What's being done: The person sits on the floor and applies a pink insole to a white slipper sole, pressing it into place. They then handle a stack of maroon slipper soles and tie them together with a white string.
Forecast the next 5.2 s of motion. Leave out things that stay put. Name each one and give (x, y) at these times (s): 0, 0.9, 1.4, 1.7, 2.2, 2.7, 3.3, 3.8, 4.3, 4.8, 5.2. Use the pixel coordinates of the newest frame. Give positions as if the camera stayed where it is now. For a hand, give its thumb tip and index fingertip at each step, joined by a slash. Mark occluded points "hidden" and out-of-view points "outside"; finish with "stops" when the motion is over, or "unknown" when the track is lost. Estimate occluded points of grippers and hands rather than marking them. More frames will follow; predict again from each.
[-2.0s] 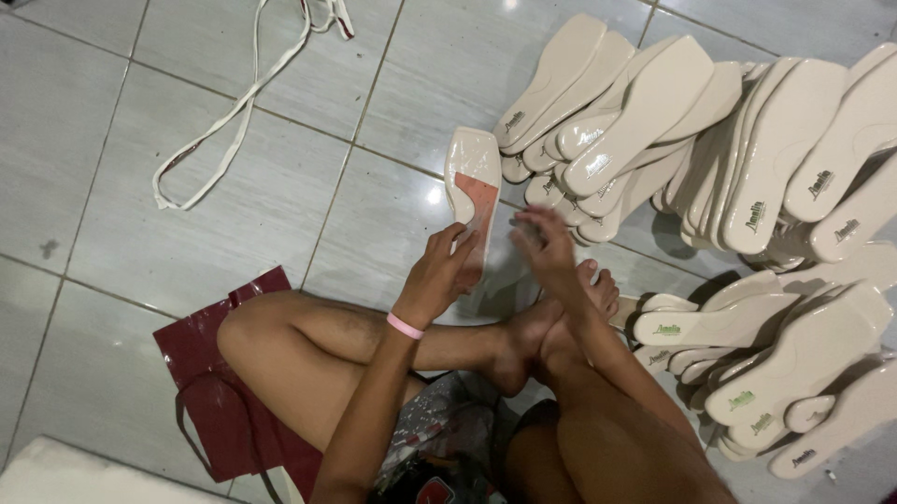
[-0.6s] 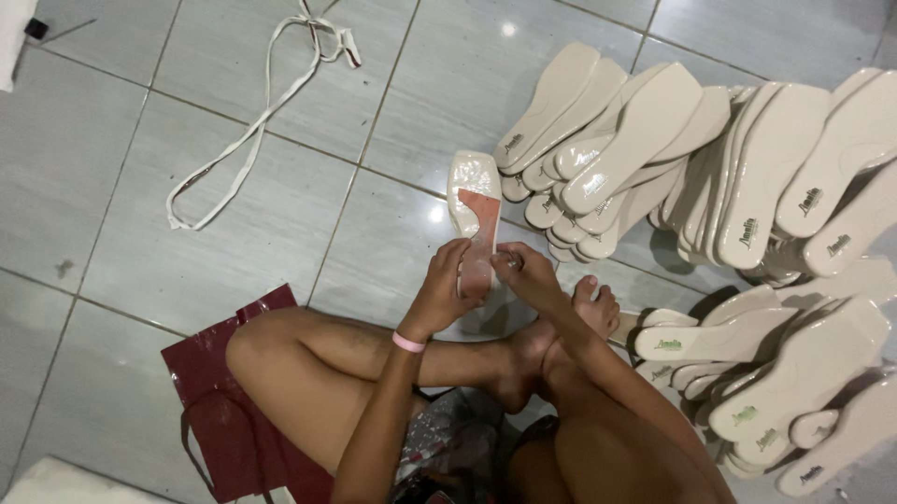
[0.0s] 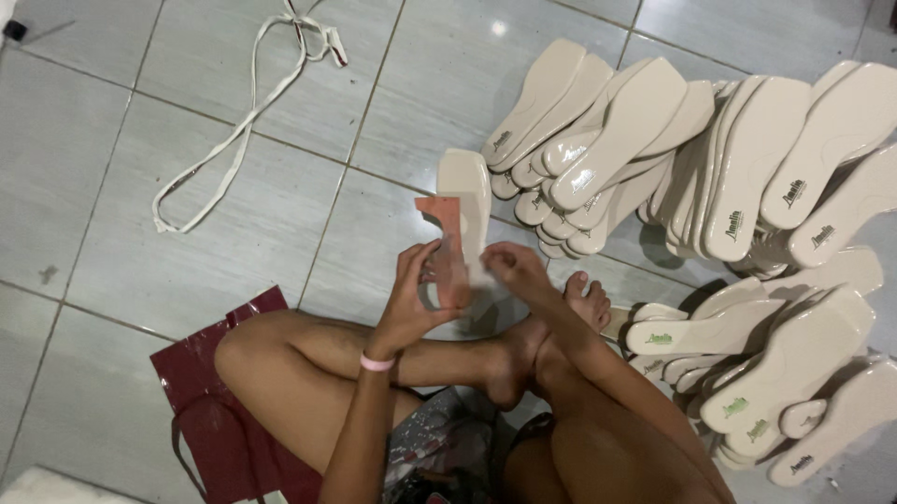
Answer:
pink insole-shaped template: (448, 249) (474, 250) (473, 251) (472, 250) (472, 248) (472, 251) (476, 248) (467, 245) (467, 254) (478, 256) (476, 254)
cream slipper sole: (467, 221) (556, 122) stops
cream slipper sole: hidden (467, 222) (467, 222) (467, 222) (467, 222) (467, 222) (467, 222) (464, 226) (584, 141) (572, 135) (572, 135)
left hand: (460, 315)/(437, 241) (471, 312)/(473, 254) (469, 317)/(473, 256) (468, 315)/(477, 258) (463, 310)/(478, 259) (461, 312)/(479, 261) (468, 314)/(479, 263) (471, 301)/(461, 255) (471, 314)/(461, 269) (471, 311)/(471, 259) (472, 309)/(472, 256)
right hand: (490, 260)/(485, 256) (488, 291)/(489, 244) (484, 298)/(486, 243) (485, 296)/(487, 243) (518, 231)/(507, 230) (484, 242)/(470, 239) (491, 206)/(486, 203) (482, 256)/(485, 253) (577, 199)/(596, 192) (494, 277)/(494, 246) (488, 287)/(491, 240)

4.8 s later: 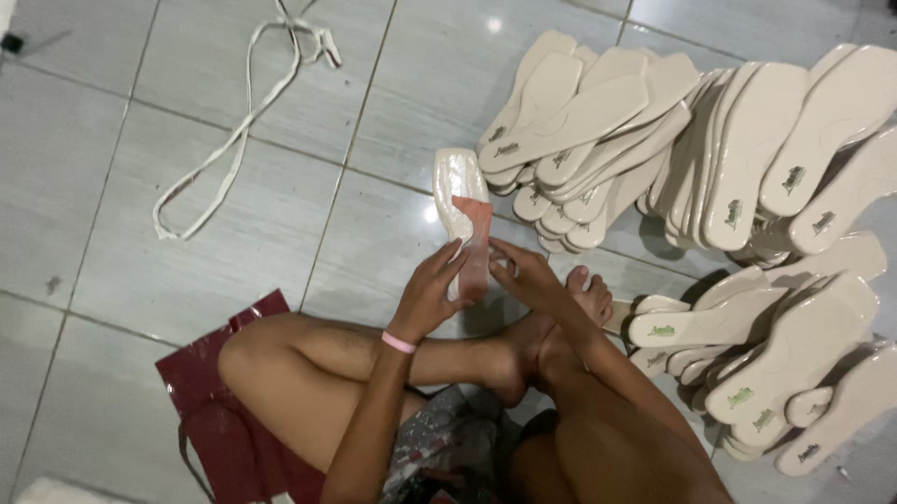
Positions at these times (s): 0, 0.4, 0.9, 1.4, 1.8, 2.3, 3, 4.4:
left hand: (471, 303)/(468, 250) (471, 301)/(469, 247) (468, 299)/(467, 251) (467, 303)/(466, 252) (464, 300)/(469, 257) (462, 297)/(468, 252) (466, 301)/(472, 257) (458, 289)/(464, 229)
right hand: (494, 268)/(492, 236) (488, 278)/(489, 230) (484, 286)/(485, 232) (484, 287)/(483, 236) (485, 285)/(488, 235) (483, 220)/(475, 219) (465, 211)/(453, 203) (489, 271)/(489, 235)

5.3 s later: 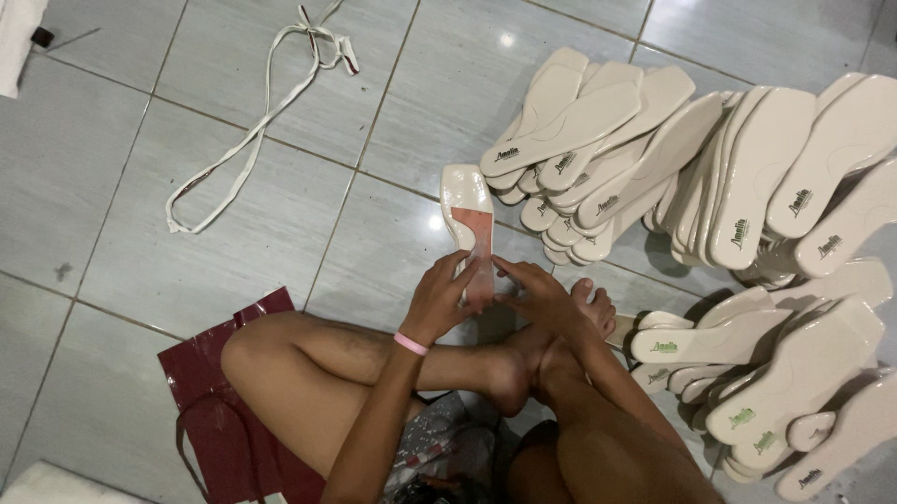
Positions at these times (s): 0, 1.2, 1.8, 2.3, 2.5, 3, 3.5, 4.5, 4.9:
pink insole-shaped template: (479, 258) (479, 258) (478, 251) (478, 258) (476, 251) (462, 246) (472, 256) stops
cream slipper sole: (469, 237) (469, 237) (469, 237) (469, 237) (469, 237) (470, 234) (621, 141) stops
left hand: (479, 309)/(476, 258) (475, 311)/(479, 262) (472, 302)/(477, 264) (475, 305)/(480, 268) (490, 302)/(475, 268) (469, 275)/(448, 251) (471, 306)/(465, 249) (475, 306)/(480, 263) (473, 307)/(479, 268)
right hand: (498, 300)/(491, 253) (500, 302)/(504, 254) (492, 242)/(476, 237) (475, 227)/(461, 214) (522, 204)/(517, 216) (498, 260)/(502, 252) (528, 264)/(534, 239) (493, 301)/(487, 256) (512, 261)/(515, 240)

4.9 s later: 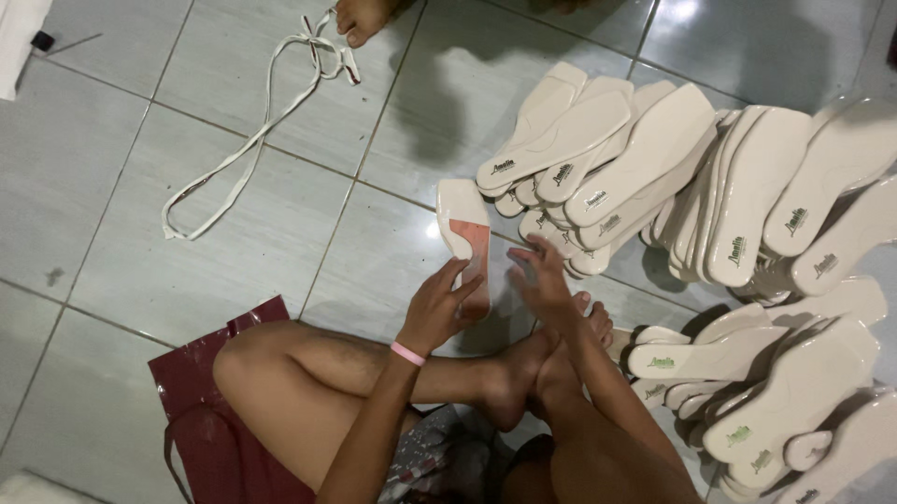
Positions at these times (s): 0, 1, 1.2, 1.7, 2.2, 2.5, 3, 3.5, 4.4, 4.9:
pink insole-shaped template: (475, 266) (476, 269) (472, 278) (453, 279) (472, 276) stops
cream slipper sole: (465, 248) (465, 248) (465, 248) (519, 233) (629, 158) stops
left hand: (472, 318)/(478, 278) (479, 322)/(477, 290) (485, 309)/(461, 284) (459, 302)/(438, 279) (481, 316)/(453, 277) (473, 336)/(464, 277) (474, 337)/(470, 284) (476, 337)/(471, 283) (479, 335)/(472, 281) (471, 323)/(473, 289)
right hand: (510, 271)/(514, 250) (476, 236)/(463, 231) (509, 256)/(513, 259) (549, 247)/(547, 246) (495, 308)/(493, 272) (500, 316)/(488, 275) (499, 321)/(484, 273) (492, 325)/(480, 274) (494, 323)/(482, 272) (499, 259)/(488, 259)

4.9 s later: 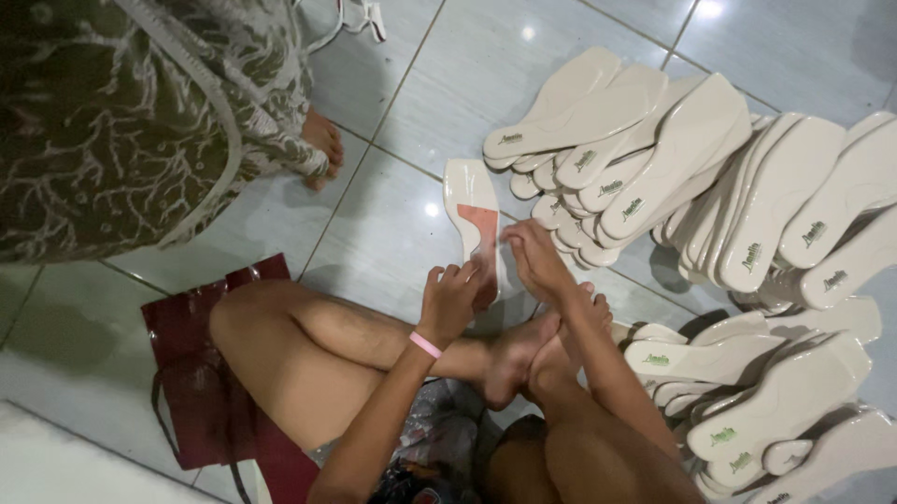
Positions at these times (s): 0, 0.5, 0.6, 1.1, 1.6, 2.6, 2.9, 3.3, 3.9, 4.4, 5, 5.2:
cream slipper sole: (474, 231) (474, 231) (474, 231) (479, 231) (581, 171) (630, 167) stops
left hand: (475, 300)/(483, 266) (480, 297)/(477, 276) (482, 301)/(480, 275) (483, 271)/(465, 253) (480, 270)/(467, 247) (488, 304)/(488, 258) (488, 302)/(489, 257) (484, 301)/(493, 264) (487, 304)/(492, 272) (472, 295)/(483, 279) (474, 296)/(475, 292) (473, 293)/(481, 285)
right hand: (515, 239)/(504, 238) (497, 238)/(485, 236) (485, 229)/(480, 225) (507, 250)/(509, 248) (602, 209)/(601, 214) (500, 296)/(502, 244) (497, 296)/(500, 242) (497, 296)/(501, 243) (502, 299)/(503, 243) (525, 235)/(514, 234) (504, 236)/(495, 233) (478, 219)/(473, 210)

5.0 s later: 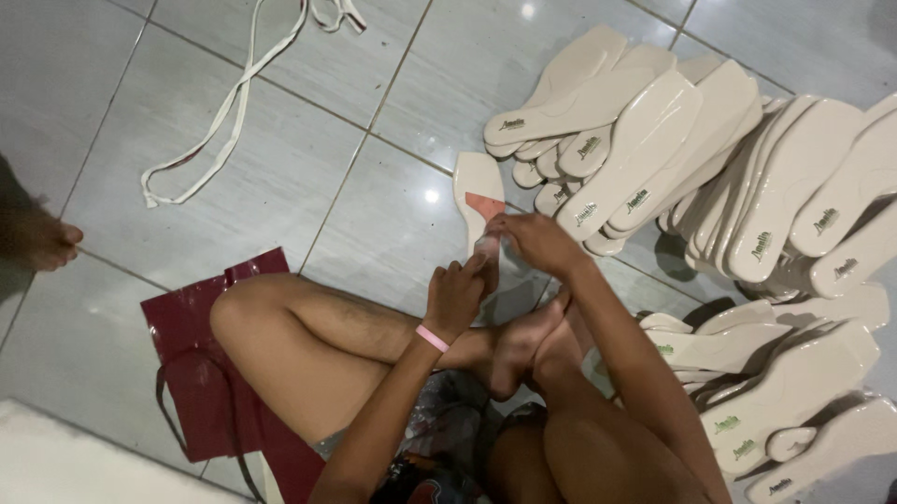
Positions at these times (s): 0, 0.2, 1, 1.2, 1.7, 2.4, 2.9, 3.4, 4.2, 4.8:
pink insole-shaped template: (488, 242) (485, 250) (462, 213) (510, 128) (593, 78) (517, 278) (465, 261) (477, 276) stops
cream slipper sole: (479, 224) (479, 224) (509, 210) (586, 140) (656, 82) (633, 79) stops
pile of cream soles with dark logos: (624, 143) (624, 143) (624, 143) (624, 143) (651, 114) (659, 119) stops
pile of cream soles with green logos: (771, 392) (771, 392) (771, 392) (771, 392) (771, 392) (771, 392) (771, 392) (771, 392) (780, 405) (767, 414)
left hand: (473, 290)/(475, 287) (473, 288)/(480, 280) (486, 242)/(461, 217) (520, 174)/(503, 149) (606, 172)/(595, 171) (509, 293)/(495, 277) (492, 287)/(479, 260) (500, 265)/(493, 245) (756, 388)/(755, 335) (803, 402)/(780, 358)
right hand: (503, 231)/(494, 227) (476, 213)/(471, 204) (651, 259)/(662, 252) (662, 238)/(657, 228) (616, 187)/(659, 184) (621, 328)/(627, 314) (586, 309)/(611, 267) (615, 365)/(631, 351) (819, 472)/(811, 447) (798, 478)/(783, 456)

